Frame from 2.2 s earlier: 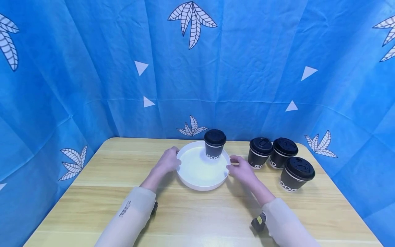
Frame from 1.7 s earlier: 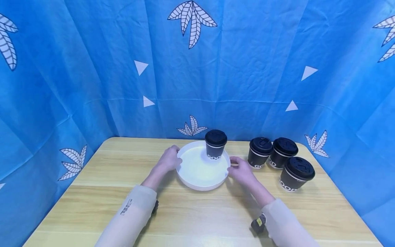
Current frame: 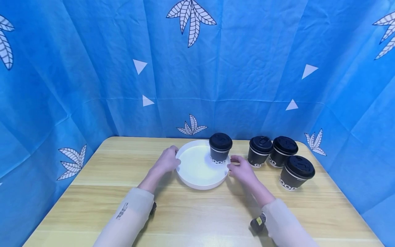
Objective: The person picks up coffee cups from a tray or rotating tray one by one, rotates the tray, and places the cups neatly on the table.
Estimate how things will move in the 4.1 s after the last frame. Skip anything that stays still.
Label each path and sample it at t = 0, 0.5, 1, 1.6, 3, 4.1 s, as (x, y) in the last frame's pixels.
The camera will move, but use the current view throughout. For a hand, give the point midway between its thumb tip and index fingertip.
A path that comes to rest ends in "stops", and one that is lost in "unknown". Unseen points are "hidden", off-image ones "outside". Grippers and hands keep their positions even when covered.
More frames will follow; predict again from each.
right hand: (228, 161) (227, 163) (227, 165) (226, 167) (224, 153) (220, 154)

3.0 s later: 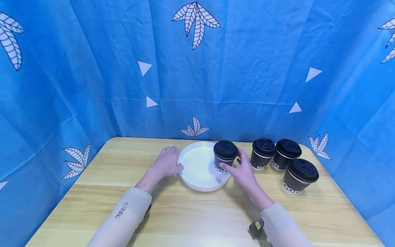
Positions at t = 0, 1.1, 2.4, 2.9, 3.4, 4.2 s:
black lidded paper coffee cup: (225, 156) (225, 156) (225, 155) (225, 154) (228, 153) (233, 152)

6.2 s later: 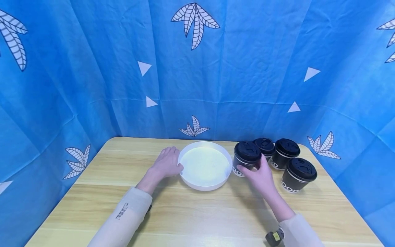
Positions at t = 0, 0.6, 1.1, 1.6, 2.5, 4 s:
black lidded paper coffee cup: (246, 159) (252, 163) (258, 166) (262, 169) (267, 171) (267, 173)
right hand: (244, 159) (250, 162) (256, 165) (260, 168) (265, 171) (279, 180)

